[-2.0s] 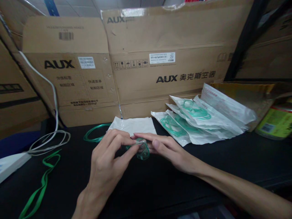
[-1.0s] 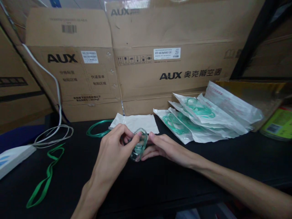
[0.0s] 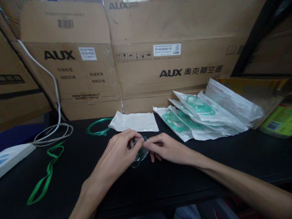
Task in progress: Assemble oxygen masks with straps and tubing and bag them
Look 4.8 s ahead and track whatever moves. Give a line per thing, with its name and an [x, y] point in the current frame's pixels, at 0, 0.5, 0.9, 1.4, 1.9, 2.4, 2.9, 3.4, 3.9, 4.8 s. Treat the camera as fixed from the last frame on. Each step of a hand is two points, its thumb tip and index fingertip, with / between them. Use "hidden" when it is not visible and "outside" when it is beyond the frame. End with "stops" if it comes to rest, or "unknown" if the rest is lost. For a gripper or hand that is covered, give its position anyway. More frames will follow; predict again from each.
clear green oxygen mask: [141, 152] [145, 155] [144, 156] [154, 141] [159, 137] [156, 138] [154, 140] stops
green elastic strap: [49, 172] [49, 172] [49, 151] [126, 159] [149, 152] [122, 149] stops
left hand: [141, 140]/[143, 143] [135, 134]/[135, 141] [71, 154]/[69, 155] [122, 162]/[135, 155] [145, 151]/[145, 153] [149, 139]/[148, 143] [150, 138]/[149, 142] stops
right hand: [143, 147]/[146, 158] [141, 141]/[142, 160] [137, 141]/[139, 159] [150, 128]/[149, 146] [155, 124]/[157, 133] [155, 126]/[152, 138] [152, 136]/[149, 135] stops

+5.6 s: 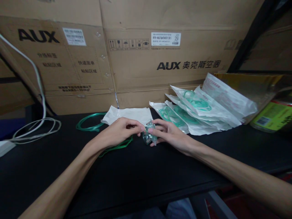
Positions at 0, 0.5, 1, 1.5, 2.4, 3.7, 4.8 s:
green elastic strap: [118, 147] [122, 144] hidden hidden [110, 155] [129, 153] [123, 156]
left hand: [146, 129]/[144, 136] [145, 129]/[146, 134] [151, 133]/[153, 124] [153, 136]/[151, 134] [147, 133]/[151, 129] [146, 130]/[148, 128] [150, 132]/[149, 134]
right hand: [147, 130]/[148, 127] [148, 129]/[150, 123] [149, 131]/[150, 124] [150, 133]/[151, 133] [148, 131]/[149, 134] [152, 127]/[157, 130] [156, 119]/[153, 121]

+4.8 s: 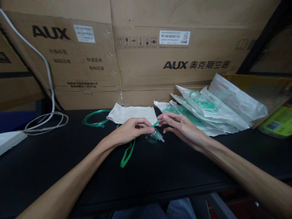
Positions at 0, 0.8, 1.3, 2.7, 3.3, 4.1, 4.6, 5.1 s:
green elastic strap: [128, 152] [132, 155] [134, 151] [142, 157] [142, 156] [140, 152] stops
left hand: [155, 131]/[154, 132] [153, 127]/[154, 132] [143, 116]/[146, 117] [147, 129]/[147, 126] [147, 129]/[150, 128] [148, 129]/[148, 128] [147, 126]/[147, 125] [148, 129]/[144, 126]
right hand: [162, 117]/[158, 120] [155, 133]/[151, 119] [155, 133]/[152, 122] [159, 138]/[154, 127] [158, 137]/[153, 126] [157, 136]/[152, 126] stops

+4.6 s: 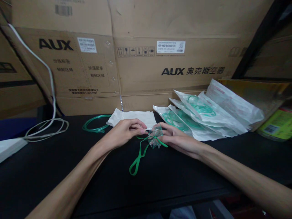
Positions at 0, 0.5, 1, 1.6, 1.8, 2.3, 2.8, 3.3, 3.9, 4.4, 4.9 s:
clear green oxygen mask: [155, 137] [155, 138] [154, 136] [153, 138] [158, 141] [157, 142] [156, 143] [151, 137] [151, 141] [147, 138] [152, 133]
green elastic strap: [139, 157] [139, 158] [138, 156] [138, 151] [140, 151] [134, 151] [146, 136] [139, 132] [145, 134] [149, 130] [129, 148]
left hand: [147, 132]/[147, 130] [148, 134]/[144, 132] [148, 134]/[146, 131] [151, 136]/[149, 129] [155, 139]/[151, 132] [154, 136]/[152, 133] [157, 135]/[154, 136] [145, 132]/[146, 131] [150, 136]/[152, 134] [145, 134]/[147, 131] [149, 128]/[151, 129]
right hand: [156, 142]/[151, 131] [156, 141]/[150, 132] [152, 144]/[147, 133] [158, 131]/[154, 130] [153, 134]/[152, 134] [152, 133]/[154, 135] [156, 134]/[154, 135] [160, 128]/[159, 131] [152, 136]/[153, 137] [160, 125]/[163, 130] [163, 122]/[158, 121]

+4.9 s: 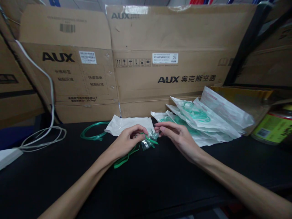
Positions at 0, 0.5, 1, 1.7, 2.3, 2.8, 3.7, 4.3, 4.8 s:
clear green oxygen mask: [149, 141] [148, 140] [153, 140] [156, 137] [155, 139] [154, 139] [157, 140] [152, 148] [157, 147]
green elastic strap: [127, 156] [132, 159] [135, 165] [146, 162] [144, 167] [152, 170] [169, 166] [175, 176] [180, 171]
coiled green tubing: [96, 131] [96, 131] [96, 131] [96, 131] [96, 131] [96, 131] [85, 142] [120, 169] [133, 165]
left hand: [147, 136]/[149, 136] [146, 134]/[147, 135] [154, 139]/[153, 134] [151, 138]/[152, 140] [154, 142]/[154, 142] [151, 143]/[153, 143] [91, 153]/[90, 152] [121, 149]/[112, 149] [127, 151]/[129, 148]
right hand: [159, 129]/[155, 128] [151, 138]/[151, 134] [151, 136]/[148, 130] [154, 135]/[151, 130] [155, 132]/[151, 130] [149, 140]/[149, 130] [149, 140]/[148, 132] [147, 158]/[145, 154] [150, 157]/[150, 151]

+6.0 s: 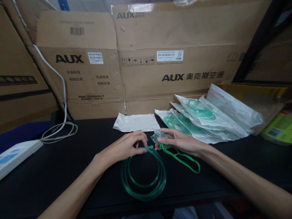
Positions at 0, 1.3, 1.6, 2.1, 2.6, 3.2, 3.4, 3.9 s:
clear green oxygen mask: [160, 137] [154, 144] [157, 144] [159, 145] [157, 146] [159, 147] stops
green elastic strap: [182, 158] [179, 161] [179, 159] [180, 160] [178, 160] [177, 161] [183, 160] [170, 164]
coiled green tubing: [143, 173] [148, 167] [147, 167] [145, 166] [145, 164] [143, 164] stops
left hand: [148, 152]/[147, 148] [144, 144]/[146, 139] [144, 143]/[145, 139] [144, 142]/[146, 140] [148, 141]/[147, 143] [150, 143]/[149, 144] [150, 143]/[150, 143] [150, 145]/[150, 149]
right hand: [158, 140]/[152, 136] [152, 137]/[154, 146] [153, 136]/[155, 143] [152, 137]/[156, 144] [152, 141]/[152, 146] [152, 142]/[153, 148] [153, 140]/[155, 148] [153, 146]/[152, 147]

